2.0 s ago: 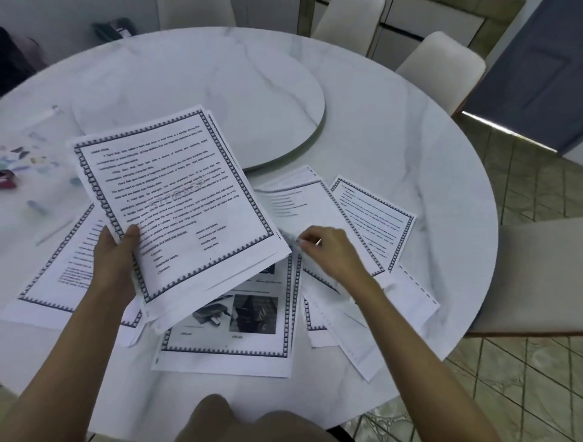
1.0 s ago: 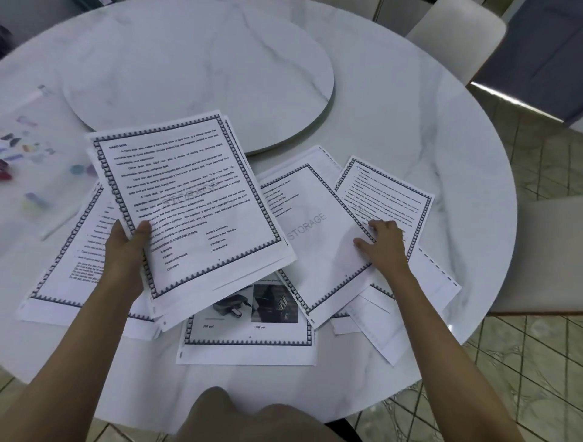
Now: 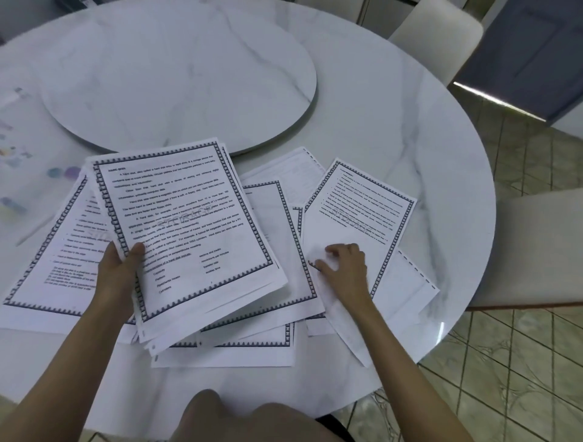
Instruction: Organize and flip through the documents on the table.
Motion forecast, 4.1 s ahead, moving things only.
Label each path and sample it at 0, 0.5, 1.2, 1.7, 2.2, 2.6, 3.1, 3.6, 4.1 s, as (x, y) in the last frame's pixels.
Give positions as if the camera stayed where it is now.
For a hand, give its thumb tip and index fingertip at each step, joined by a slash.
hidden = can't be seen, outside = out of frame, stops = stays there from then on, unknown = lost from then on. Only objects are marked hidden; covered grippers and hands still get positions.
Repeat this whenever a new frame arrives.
stack of printed pages: (185, 239) (213, 255) (233, 262) (236, 257) (213, 230) (210, 230) (225, 240) (223, 243) (227, 263)
half-filled text page: (355, 228) (359, 230) (363, 231) (378, 234) (407, 224) (380, 228) (321, 262) (347, 249) (346, 257)
left hand: (140, 240)/(135, 230) (166, 253)/(162, 244) (187, 256)/(182, 246) (187, 251)/(184, 238) (167, 233)/(161, 217) (160, 234)/(158, 218) (174, 242)/(172, 227) (171, 246)/(169, 230) (179, 259)/(174, 242)
right hand: (316, 258)/(326, 246) (380, 244)/(416, 248) (402, 244)/(409, 239) (423, 235)/(427, 230) (455, 232)/(452, 226) (425, 234)/(421, 226) (361, 246)/(355, 239) (392, 238)/(390, 231) (390, 239)/(393, 228)

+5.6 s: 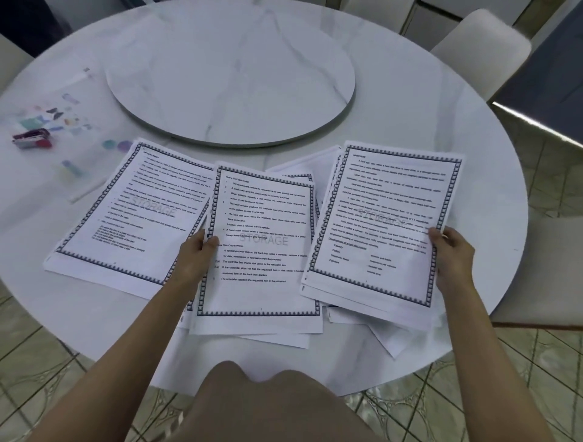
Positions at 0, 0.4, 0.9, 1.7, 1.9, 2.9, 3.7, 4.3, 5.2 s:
stack of printed pages: (319, 244) (316, 237) (291, 253) (310, 255) (307, 257) (283, 256) (258, 232) (196, 178) (205, 182)
half-filled text page: hidden hidden (389, 245) (389, 245) (389, 245) (389, 245) (384, 247) (384, 249) (278, 257)
left hand: (215, 234)/(219, 230) (210, 233)/(218, 229) (229, 242)/(228, 238) (242, 253)/(232, 243) (243, 247)/(226, 239) (247, 244)/(225, 232) (213, 231)/(211, 219) (160, 197)/(154, 181) (161, 199)/(161, 188)
right hand: (429, 229)/(428, 224) (405, 227)/(402, 226) (350, 234)/(345, 245) (408, 241)/(404, 247) (373, 243)/(368, 248) (330, 246)/(327, 247) (398, 260)/(431, 256) (424, 255)/(429, 252) (328, 236)/(328, 232)

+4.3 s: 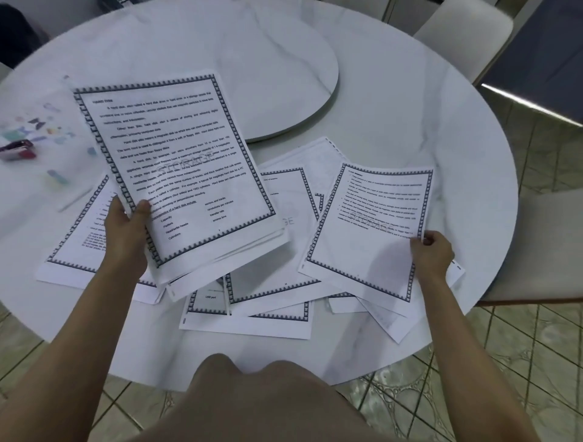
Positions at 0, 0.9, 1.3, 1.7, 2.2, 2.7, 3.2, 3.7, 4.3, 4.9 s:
stack of printed pages: (180, 178) (190, 181) (224, 202) (266, 239) (266, 240) (265, 241) (261, 256) (263, 257) (253, 250) (157, 149)
half-filled text page: (372, 235) (273, 251) (295, 305) stops
full bulleted text page: (396, 321) (396, 321) (396, 321) (381, 253) (392, 232) (364, 154) (313, 218) (315, 223) (305, 227) (303, 228)
left hand: (145, 199)/(138, 184) (147, 201)/(146, 190) (182, 214)/(180, 204) (224, 233)/(214, 226) (225, 235)/(224, 232) (222, 237)/(224, 234) (223, 237)/(225, 233) (224, 237)/(224, 231) (214, 231)/(210, 221) (118, 182)/(122, 168)
right hand: (416, 239)/(420, 236) (318, 227)/(319, 223) (398, 233)/(404, 224) (408, 235)/(426, 225) (442, 210)/(441, 207) (411, 154)/(409, 149) (321, 256)/(318, 255) (319, 266)/(316, 259) (365, 224)/(383, 201) (354, 233)/(371, 217)

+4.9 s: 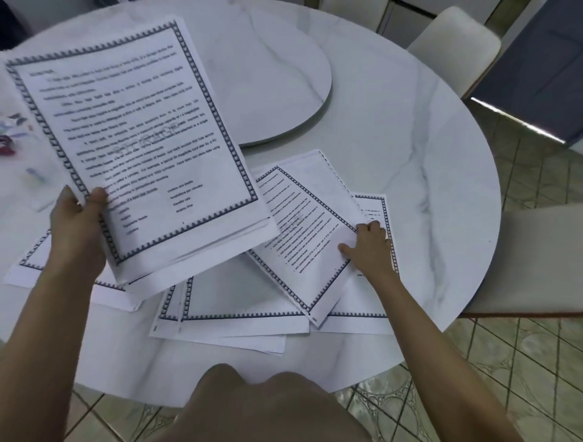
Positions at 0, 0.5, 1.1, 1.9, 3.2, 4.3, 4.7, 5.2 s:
stack of printed pages: (141, 153) (191, 178) (248, 240) (207, 212) (162, 205) (140, 201) (159, 219) (222, 258)
full bulleted text page: (291, 235) (269, 261) (235, 298) stops
printed page with table: (314, 182) (314, 182) (318, 212) (347, 195) (263, 223) (288, 231) (322, 208) (304, 191)
left hand: (98, 186)/(103, 172) (145, 199)/(151, 189) (203, 241)/(199, 235) (167, 221)/(161, 214) (120, 215)/(122, 206) (96, 218)/(96, 207) (111, 237)/(113, 228) (173, 259)/(178, 251)
right hand: (341, 243)/(358, 228) (302, 259)/(314, 243) (352, 243)/(378, 230) (408, 184)/(408, 184) (311, 253)/(311, 246) (339, 259)/(357, 241) (382, 222)/(374, 227) (359, 229)/(351, 232)

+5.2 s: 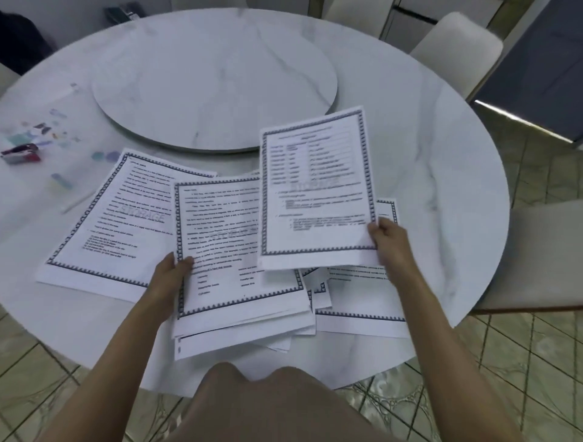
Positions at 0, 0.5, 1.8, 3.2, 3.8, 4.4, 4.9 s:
stack of printed pages: (237, 255) (252, 271) (253, 271) (239, 261) (241, 241) (261, 139) (266, 167)
printed page with table: (317, 187) (260, 248) (259, 249) hidden hidden hidden hidden
bulleted page titled Storage: (363, 287) (363, 287) (402, 206) (245, 254) (246, 237) (269, 141) (270, 168)
left hand: (191, 256)/(194, 249) (197, 246)/(196, 246) (204, 260)/(205, 252) (185, 246)/(200, 248) (195, 238)/(197, 229) (217, 181)/(211, 162) (225, 205)/(222, 192)
right hand: (370, 225)/(361, 228) (310, 263)/(307, 267) (458, 206)/(448, 206) (297, 246)/(296, 256) (303, 237)/(314, 229) (333, 177)/(333, 184) (323, 205)/(321, 203)

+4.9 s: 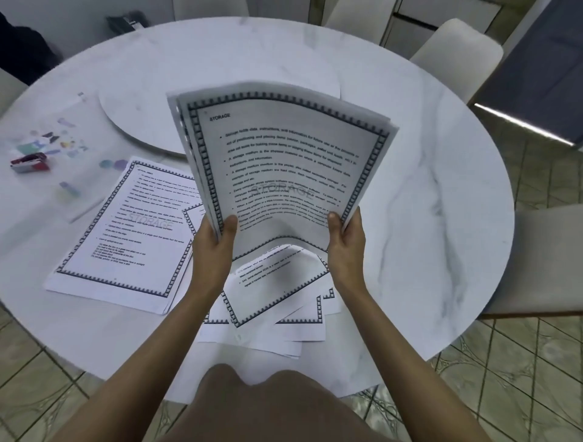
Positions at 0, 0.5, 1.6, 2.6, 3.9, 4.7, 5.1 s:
stack of printed pages: (281, 178) (279, 186) (406, 240) (402, 248) stops
half-filled text page: (302, 319) (302, 319) (302, 319) (302, 319) (302, 319) (266, 271) (229, 279)
full bulleted text page: (271, 278) (271, 278) (271, 278) (271, 278) (327, 224) (329, 243) (282, 258)
bulleted page titled Storage: (282, 178) (280, 186) (406, 240) (402, 248) stops
left hand: (235, 213)/(231, 200) (238, 233)/(236, 235) (268, 254)/(283, 253) (195, 277)/(199, 264) (199, 250)/(205, 238) (224, 250)/(227, 254) (220, 248)/(229, 251)
right hand: (331, 212)/(330, 210) (328, 226)/(323, 235) (450, 249)/(445, 250) (337, 235)/(331, 226) (378, 256)/(378, 258) (378, 276)/(372, 275) (336, 278)/(334, 279)

